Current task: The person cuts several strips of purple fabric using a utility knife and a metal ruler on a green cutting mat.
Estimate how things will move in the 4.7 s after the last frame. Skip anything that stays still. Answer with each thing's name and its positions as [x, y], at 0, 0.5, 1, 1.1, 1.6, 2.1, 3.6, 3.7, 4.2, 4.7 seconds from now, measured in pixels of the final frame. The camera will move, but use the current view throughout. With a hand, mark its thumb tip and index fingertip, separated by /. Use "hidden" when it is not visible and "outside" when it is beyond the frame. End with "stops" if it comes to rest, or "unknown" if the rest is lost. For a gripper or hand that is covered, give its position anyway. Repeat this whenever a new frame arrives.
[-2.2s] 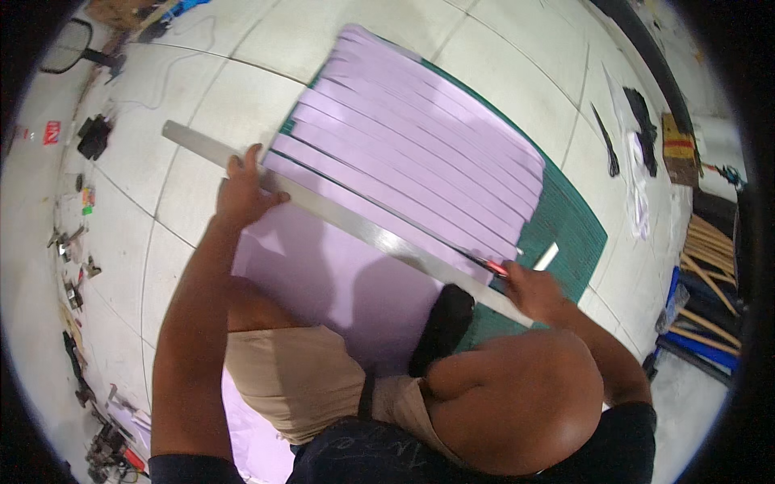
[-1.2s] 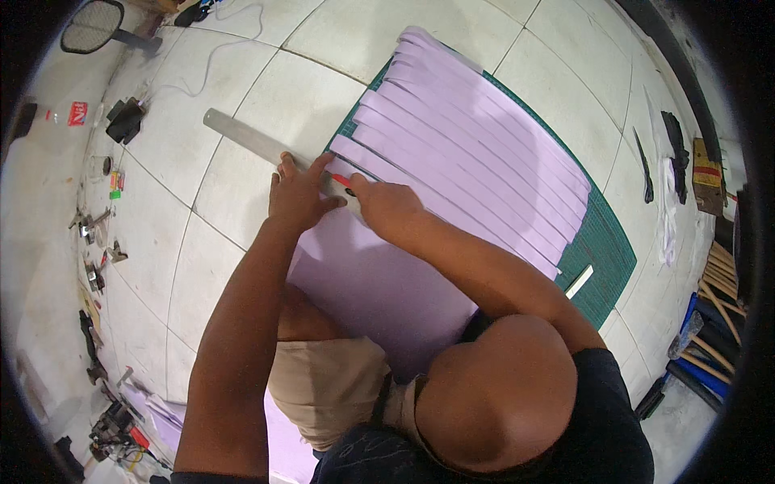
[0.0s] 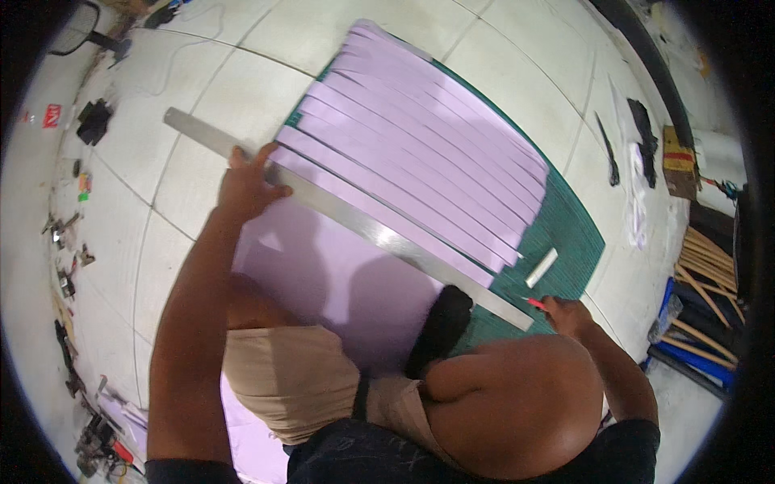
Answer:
red utility knife: [536, 304] [299, 173] [285, 169] [285, 170] [426, 251] [522, 310] [352, 206] [386, 224] [516, 312] [448, 233]
right hand: [545, 314]/[546, 301] [319, 195]/[324, 187] [307, 190]/[308, 180] [307, 190]/[307, 180] [448, 270]/[444, 256] [538, 322]/[537, 312] [374, 225]/[374, 217] [408, 244]/[407, 235] [533, 328]/[532, 316] [453, 257]/[461, 247]

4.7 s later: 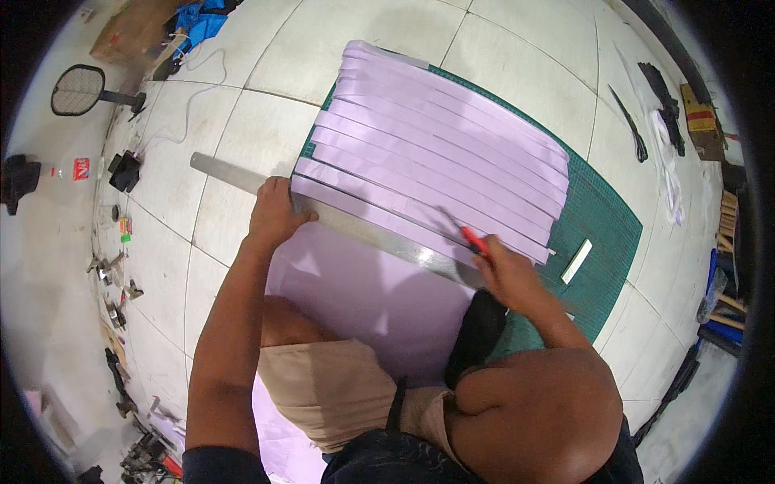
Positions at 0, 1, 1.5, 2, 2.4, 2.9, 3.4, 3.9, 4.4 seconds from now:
red utility knife: [472, 238] [312, 200] [362, 218] [529, 298] [572, 270] [526, 266] [534, 271] [537, 273] [540, 294]
long metal ruler: [361, 230] [361, 230] [361, 230] [361, 230] [361, 230] [361, 230] [361, 230] [361, 230] [388, 239]
purple fabric strip: [387, 220] [387, 220] [387, 220] [387, 220] [387, 220] [406, 233] [415, 232] [402, 225] [402, 225]
left hand: [310, 218]/[290, 185] [271, 202]/[300, 184] [274, 196]/[301, 179] [280, 199]/[295, 178] [284, 181]/[274, 173] [290, 180]/[278, 179] [301, 182]/[291, 183] [276, 180]/[255, 173] [274, 184]/[239, 192]
right hand: [479, 262]/[486, 251] [336, 213]/[336, 206] [383, 230]/[383, 225] [548, 315]/[545, 302] [559, 291]/[572, 286] [508, 278]/[520, 278] [516, 282]/[527, 276] [511, 286]/[532, 283] [519, 312]/[540, 295]

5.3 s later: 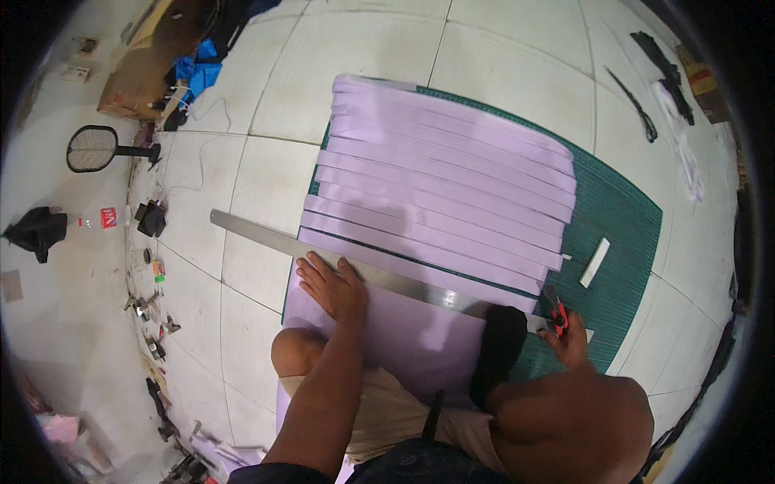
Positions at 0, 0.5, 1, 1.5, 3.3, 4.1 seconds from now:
red utility knife: [558, 315] [565, 339] [563, 329] [556, 316] [564, 305] [564, 310]
long metal ruler: [397, 284] [373, 305] [378, 301] [406, 283] [413, 265] [416, 270]
left hand: [341, 261]/[309, 254] [345, 274]/[311, 265] [342, 271]/[309, 262] [348, 257]/[313, 253] [355, 268]/[315, 243] [354, 267]/[317, 232]
right hand: [542, 335]/[560, 320] [545, 363]/[563, 337] [542, 350]/[560, 330] [540, 339]/[560, 318] [554, 326]/[569, 314] [554, 330]/[569, 316]

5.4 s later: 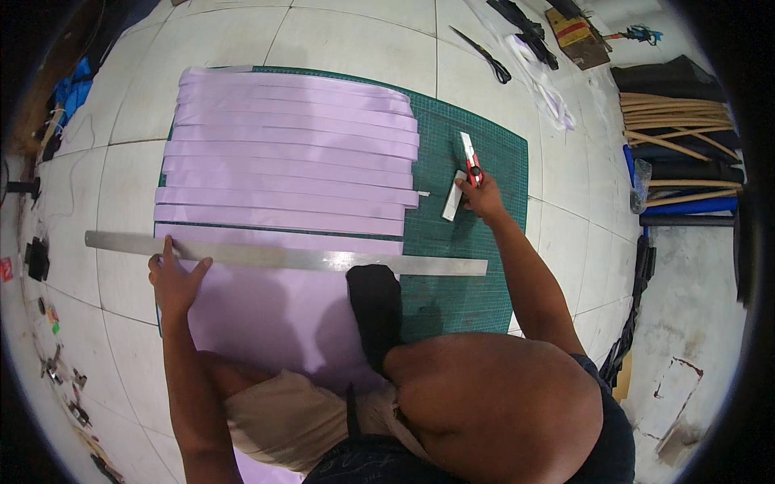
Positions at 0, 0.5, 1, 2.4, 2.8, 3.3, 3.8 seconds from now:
red utility knife: [472, 165] [426, 188] [416, 192] [212, 137] [179, 158] stops
long metal ruler: [283, 258] [283, 258] [283, 258] [232, 250] [222, 247] stops
white rectangular spacer block: [454, 196] [403, 225] [398, 227] [186, 202] [163, 213] stops
left hand: [206, 266]/[165, 236] [203, 266]/[164, 238] [205, 264]/[164, 237] [206, 261]/[164, 251] stops
right hand: [456, 180]/[465, 175] [407, 208]/[415, 194] [398, 213]/[408, 196] [205, 174]/[218, 160] [174, 189]/[187, 170] stops

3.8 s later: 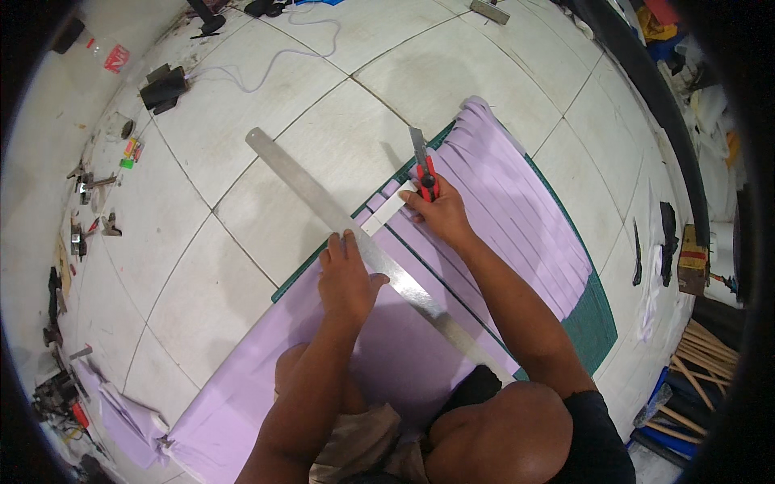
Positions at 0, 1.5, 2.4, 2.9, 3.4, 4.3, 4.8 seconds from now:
red utility knife: [425, 172] [543, 329] [541, 328] [583, 344] [443, 258] [378, 249] [475, 338]
long metal ruler: [380, 263] [448, 324] [437, 314] stops
white rectangular spacer block: [389, 209] [515, 347] [516, 347] [553, 352] stops
left hand: [383, 280]/[346, 234] [357, 262]/[330, 214] [355, 261]/[325, 211] [343, 248]/[320, 207] [349, 254]/[321, 201] [353, 255]/[355, 204] [354, 251]/[355, 201]
right hand: [402, 195]/[414, 182] [528, 338]/[534, 328] [527, 336]/[533, 327] [567, 342]/[572, 340] [450, 289]/[454, 278] [399, 274]/[397, 261] [487, 358]/[489, 349]

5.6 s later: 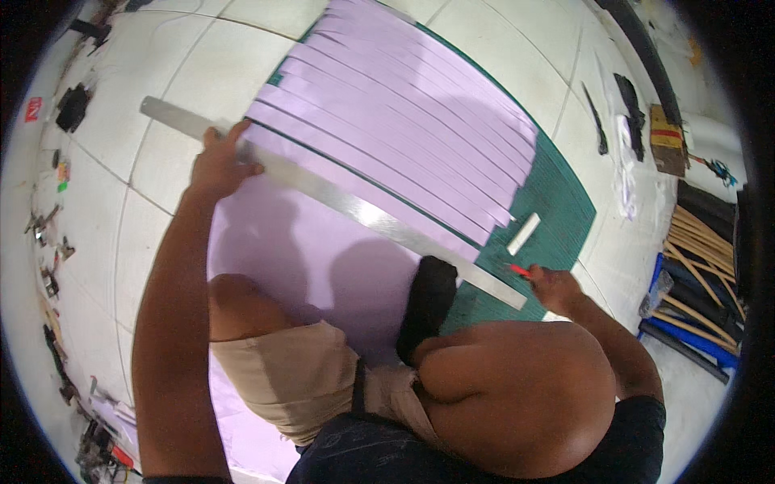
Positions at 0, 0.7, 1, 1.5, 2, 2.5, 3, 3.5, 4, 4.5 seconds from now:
red utility knife: [519, 271] [266, 145] [263, 145] [404, 218] [505, 283] [351, 170] [268, 149] [320, 171] [493, 277] [516, 261]
right hand: [530, 284]/[532, 274] [285, 167]/[290, 157] [284, 164]/[286, 154] [427, 236]/[427, 227] [522, 297]/[522, 287] [371, 196]/[376, 185] [288, 167]/[292, 158] [343, 191]/[342, 178] [508, 292]/[506, 280] [523, 275]/[525, 262]

